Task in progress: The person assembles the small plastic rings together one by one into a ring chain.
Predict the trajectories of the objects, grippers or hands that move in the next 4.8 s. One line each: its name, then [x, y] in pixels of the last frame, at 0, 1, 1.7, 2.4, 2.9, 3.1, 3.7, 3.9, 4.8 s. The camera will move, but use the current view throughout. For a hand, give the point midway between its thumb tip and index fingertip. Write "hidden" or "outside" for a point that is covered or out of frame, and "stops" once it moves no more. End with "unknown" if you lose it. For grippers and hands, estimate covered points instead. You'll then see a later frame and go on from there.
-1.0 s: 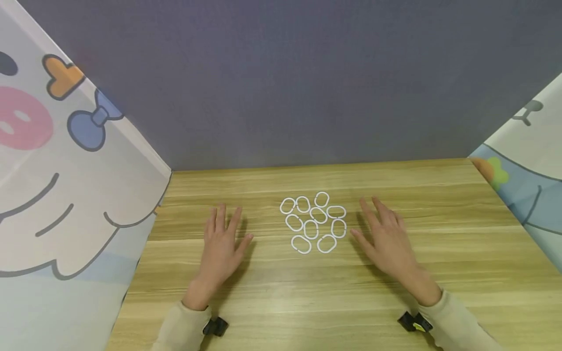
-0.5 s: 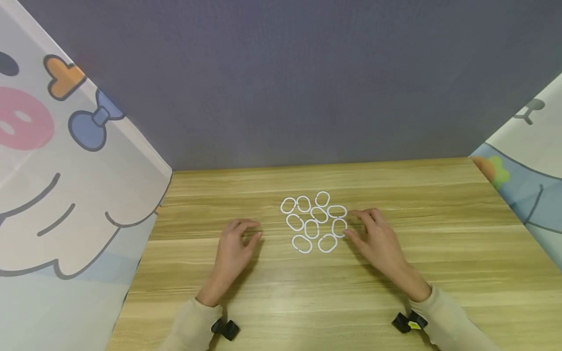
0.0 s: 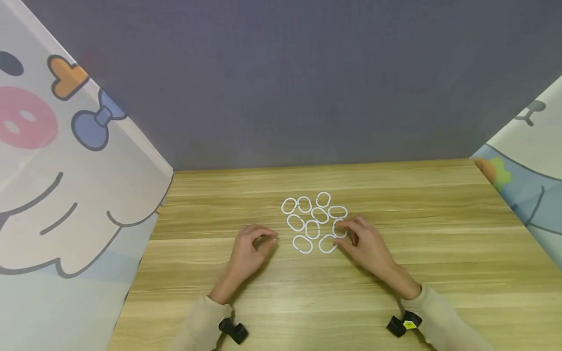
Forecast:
white plastic ring: [302, 245] [304, 245] [293, 246] [293, 245] [293, 248] [293, 247] [292, 247] [291, 247] [291, 240]
left hand: [276, 243] [294, 252] [291, 260] [292, 246] [294, 251] [294, 252] [293, 249] [290, 246] [287, 240]
right hand: [337, 237] [332, 245] [330, 244] [328, 249] [328, 250] [328, 250] [330, 249] [331, 249] [327, 246]

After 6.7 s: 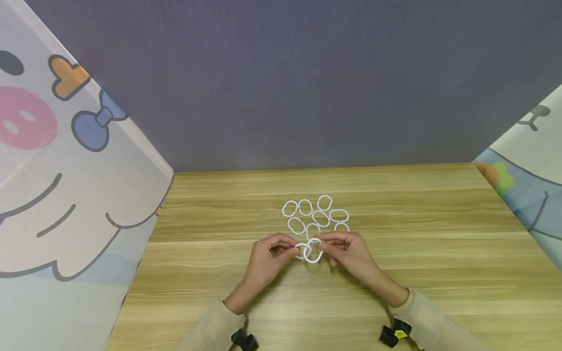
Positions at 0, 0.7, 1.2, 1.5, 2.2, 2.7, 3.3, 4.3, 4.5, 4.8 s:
white plastic ring: [302, 252] [305, 252] [305, 255] [304, 256] [311, 259] [308, 261] stops
right hand: [319, 246] [324, 245] [322, 251] [320, 254] [318, 258] [317, 261] [340, 233] [345, 231] [343, 234] [342, 236]

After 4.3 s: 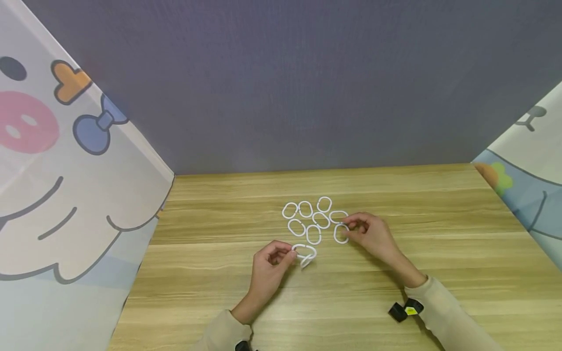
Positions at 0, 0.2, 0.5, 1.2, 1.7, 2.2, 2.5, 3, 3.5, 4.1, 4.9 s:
white plastic ring: [304, 252] [304, 251] [304, 251] [304, 251] [304, 251] [304, 252] [304, 252] [304, 252] [305, 253] [309, 256] [312, 260]
white plastic ring: [342, 234] [342, 234] [341, 233] [342, 238] [343, 240] [342, 241] [341, 240] [337, 235] [335, 237] [326, 239] [318, 249]
right hand: [345, 232] [344, 235] [342, 238] [340, 242] [341, 239] [344, 236] [343, 234] [345, 233] [342, 233] [336, 239] [327, 247]

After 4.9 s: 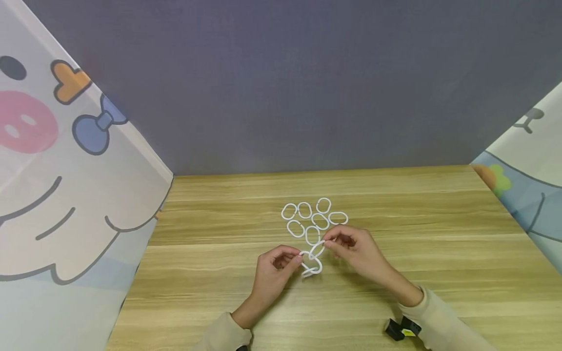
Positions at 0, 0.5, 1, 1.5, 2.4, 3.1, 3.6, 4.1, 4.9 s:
white plastic ring: [310, 273] [309, 274] [310, 274] [309, 273] [306, 267] [314, 262] [309, 265] [313, 268] [314, 274]
white plastic ring: [317, 250] [318, 250] [314, 251] [320, 253] [320, 247] [324, 240] [323, 244] [320, 249] [312, 254]
right hand: [326, 248] [325, 251] [323, 254] [327, 250] [331, 248] [333, 238] [333, 245] [330, 251] [324, 258]

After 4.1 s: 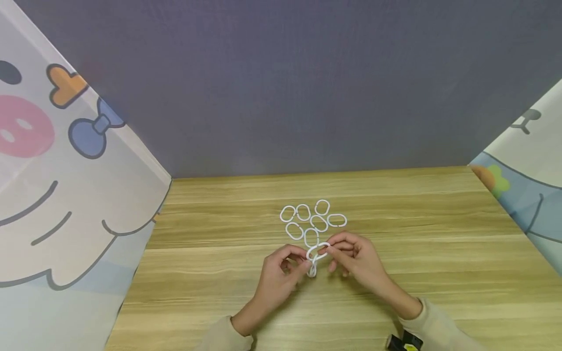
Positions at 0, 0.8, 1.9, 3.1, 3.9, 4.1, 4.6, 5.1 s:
white plastic ring: [312, 271] [313, 277] [279, 266] hidden [280, 266] stops
white plastic ring: [313, 265] [308, 268] [276, 263] hidden [280, 266] stops
white plastic ring: [319, 252] [310, 256] [275, 254] hidden [280, 260] stops
white plastic ring: [311, 237] [311, 237] [311, 237] [311, 238] [313, 246] [313, 245] [317, 240] [317, 248]
left hand: [310, 265] [303, 268] [265, 263] unknown
right hand: [329, 253] [322, 261] [327, 250] [316, 252] [316, 262] [316, 259] [323, 253] [329, 257]

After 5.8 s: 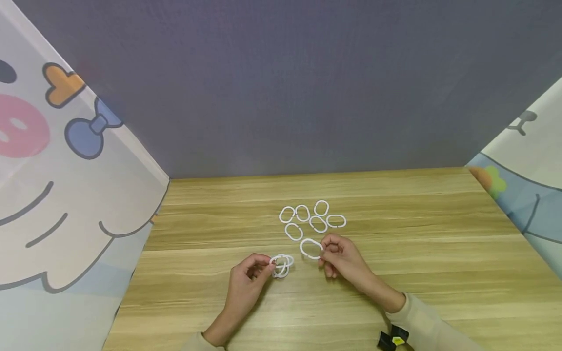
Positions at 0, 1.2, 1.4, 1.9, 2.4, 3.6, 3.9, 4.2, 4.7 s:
white plastic ring: [281, 267] [281, 268] [281, 268] [283, 269] [283, 267] [286, 273] [288, 273] stops
white plastic ring: [282, 260] [282, 262] [282, 263] [285, 264] [284, 263] [286, 269] [289, 269] [292, 273] [292, 274]
white plastic ring: [312, 249] [295, 253] [293, 256] [294, 256] [298, 258] [300, 272] [299, 271] [296, 274] [294, 272]
left hand: [273, 270] [275, 274] [276, 275] [278, 280] [276, 277] [276, 272] [275, 274] [284, 285] [283, 285]
right hand: [321, 259] [302, 270] [300, 273] [300, 273] [304, 272] [306, 273] [305, 274] [303, 277] [300, 280]

